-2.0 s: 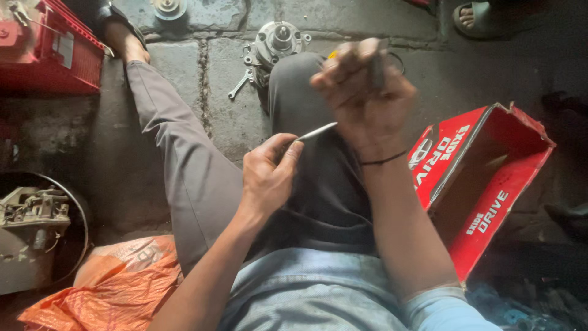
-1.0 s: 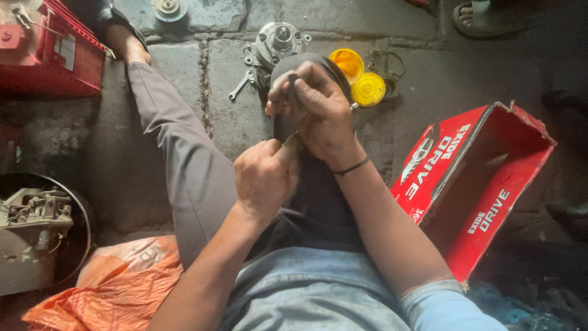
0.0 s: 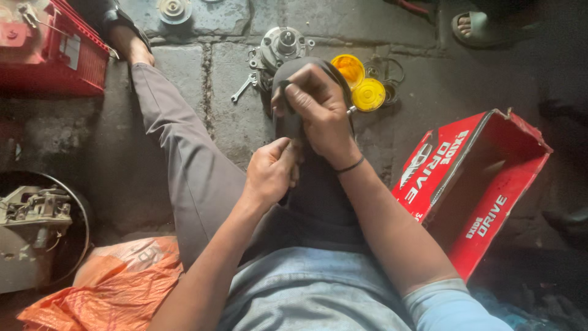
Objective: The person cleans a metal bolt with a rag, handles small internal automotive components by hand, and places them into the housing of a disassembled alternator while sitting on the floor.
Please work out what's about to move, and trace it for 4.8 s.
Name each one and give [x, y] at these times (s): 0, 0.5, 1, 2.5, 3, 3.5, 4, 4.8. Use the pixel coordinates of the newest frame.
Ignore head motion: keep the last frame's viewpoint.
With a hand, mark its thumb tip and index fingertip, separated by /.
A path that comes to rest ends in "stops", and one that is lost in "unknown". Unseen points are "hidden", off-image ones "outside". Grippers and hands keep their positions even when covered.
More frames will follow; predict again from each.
long steel bolt: [317, 130] [309, 132] [293, 144] [303, 135] stops
small dark cleaning rag: [286, 94] [363, 84] [302, 91] [337, 114] [340, 120] [337, 115] [344, 117] [333, 130]
left hand: [296, 143]/[300, 161] [279, 137]/[283, 161] [272, 144]/[284, 170] [279, 140]/[269, 151] [283, 141]/[270, 152] [283, 143]/[271, 154] [284, 146]/[273, 153] [317, 135]/[301, 135]
right hand: [291, 89]/[290, 92] [344, 84]/[337, 85] [308, 87]/[310, 88] [330, 110]/[335, 114] [332, 116]/[337, 118] [334, 112]/[338, 116] [349, 112]/[352, 117] [335, 125]/[338, 130]

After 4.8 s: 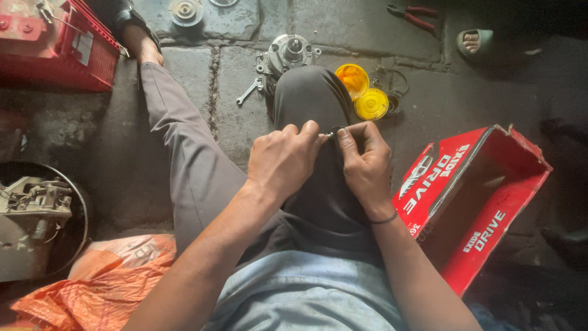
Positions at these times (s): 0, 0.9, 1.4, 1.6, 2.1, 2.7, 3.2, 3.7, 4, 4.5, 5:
small dark cleaning rag: [339, 134] [335, 126] [353, 130] [335, 127] [331, 113] [338, 132] [344, 132] [333, 124] [333, 121] [331, 116] [332, 114]
left hand: [324, 138]/[308, 138] [326, 131]/[306, 137] [326, 132]/[308, 139] [325, 129]/[305, 139] [324, 125]/[303, 136] [316, 118]/[298, 135] [319, 131]/[302, 126] [321, 129]/[302, 126] [319, 125]/[300, 122] [320, 133]/[300, 130] [323, 129]/[302, 131]
right hand: [341, 130]/[344, 135] [335, 119]/[342, 127] [353, 126]/[355, 134] [339, 122]/[344, 129] [333, 109]/[341, 118] [341, 127]/[348, 135] [344, 127]/[349, 135] [334, 118]/[343, 127] [332, 116]/[341, 125] [330, 111]/[337, 120] [331, 113]/[338, 120]

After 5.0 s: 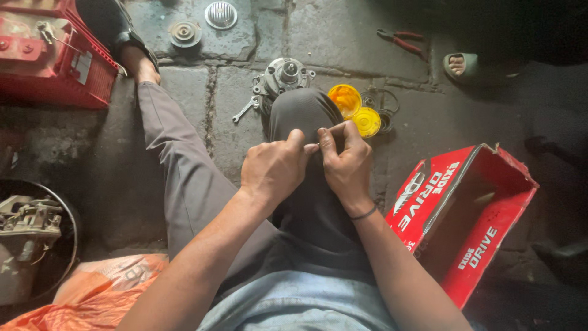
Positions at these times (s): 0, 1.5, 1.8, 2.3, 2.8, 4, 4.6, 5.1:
small dark cleaning rag: [322, 133] [337, 150] [326, 142] [318, 129] [320, 136] [322, 145] [336, 143] [322, 138]
left hand: [315, 147]/[294, 149] [309, 154]/[291, 146] [312, 153]/[298, 150] [310, 147]/[291, 152] [307, 144]/[289, 154] [310, 145]/[293, 161] [309, 148]/[286, 142] [312, 159]/[294, 151]
right hand: [322, 132]/[329, 139] [337, 147]/[341, 156] [326, 136]/[333, 144] [319, 127]/[329, 134] [320, 132]/[330, 139] [321, 140]/[330, 147] [336, 142]/[341, 150] [321, 133]/[327, 137]

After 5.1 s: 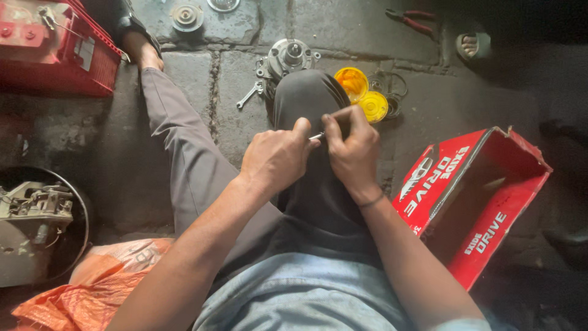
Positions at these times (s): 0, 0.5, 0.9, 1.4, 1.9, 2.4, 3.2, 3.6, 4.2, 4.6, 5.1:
small dark cleaning rag: [327, 120] [322, 115] [322, 113] [323, 127] [336, 135] [325, 128] [320, 111] [335, 128] [322, 121] [322, 125] [333, 134]
left hand: [317, 143]/[299, 135] [313, 133]/[294, 137] [313, 132]/[294, 139] [310, 126]/[291, 136] [313, 141]/[296, 133] [313, 141]/[297, 135] [312, 136]/[294, 141] [311, 133]/[294, 143] [314, 141]/[299, 137] stops
right hand: [326, 115]/[332, 119] [322, 112]/[330, 119] [322, 111]/[330, 117] [325, 125]/[335, 130] [337, 130]/[343, 136] [325, 124]/[334, 130] [322, 107]/[331, 114] [334, 126]/[339, 127] [327, 126]/[332, 123] [327, 131]/[332, 125] [339, 136]/[342, 130]

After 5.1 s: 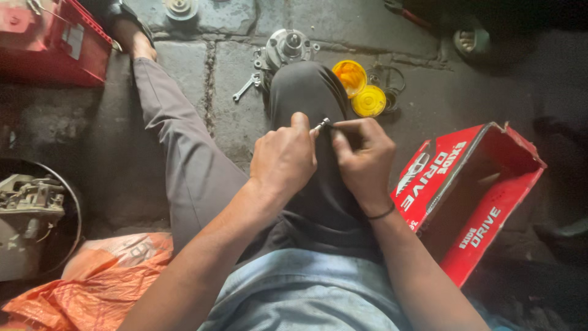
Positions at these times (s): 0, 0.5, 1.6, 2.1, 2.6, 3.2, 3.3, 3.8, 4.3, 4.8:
long steel bolt: [304, 140] [303, 144] [299, 135] [303, 138] [275, 134] [262, 148] [262, 154] [264, 166] [251, 148] [266, 134]
small dark cleaning rag: [332, 129] [323, 114] [321, 116] [310, 109] [354, 122] [275, 176] [276, 179] [294, 202] [267, 178] hidden
left hand: [315, 132]/[297, 133] [317, 132]/[301, 134] [309, 123]/[296, 137] [308, 122]/[309, 145] [272, 118]/[287, 130] [256, 140]/[262, 139] [254, 137]/[264, 139] [240, 141]/[252, 139] [232, 126]/[244, 125] [253, 113]/[266, 110]
right hand: [338, 131]/[342, 124] [329, 117]/[334, 111] [323, 120]/[327, 113] [316, 114]/[317, 109] [359, 115]/[362, 106] [270, 176]/[275, 181] [269, 181]/[276, 190] [286, 184]/[281, 203] [266, 172]/[265, 177] [308, 131]/[312, 134]

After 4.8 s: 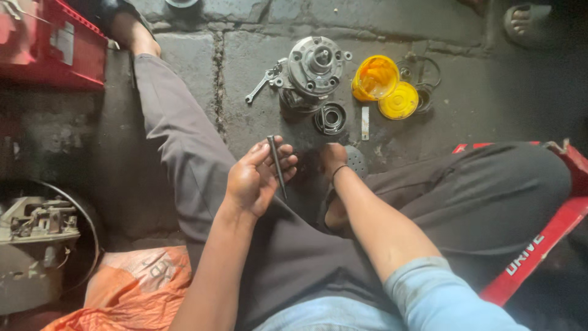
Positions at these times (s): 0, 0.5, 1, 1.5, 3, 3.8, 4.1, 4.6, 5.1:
long steel bolt: [277, 168] [277, 155] [273, 171] [264, 175] [269, 172] [274, 179] [297, 183] [283, 177] [274, 140]
long steel bolt: [324, 112] [313, 130] [299, 150] [270, 168] [274, 167] [281, 177] [302, 180] [300, 174] [344, 89]
left hand: [264, 145]/[278, 141] [240, 128]/[273, 133] [243, 141]/[273, 148] [232, 146]/[267, 145] [250, 145]/[277, 146] [274, 154]/[285, 153] [300, 155]/[316, 155] [287, 150]/[304, 154] [288, 137]/[284, 129]
right hand: [319, 143]/[323, 146] [327, 138]/[338, 138] [302, 163]/[298, 169] [272, 205]/[289, 200] [285, 194]/[290, 194] [306, 179]/[308, 161] [304, 161]/[297, 145] [314, 157]/[306, 147] [360, 78]/[361, 65]

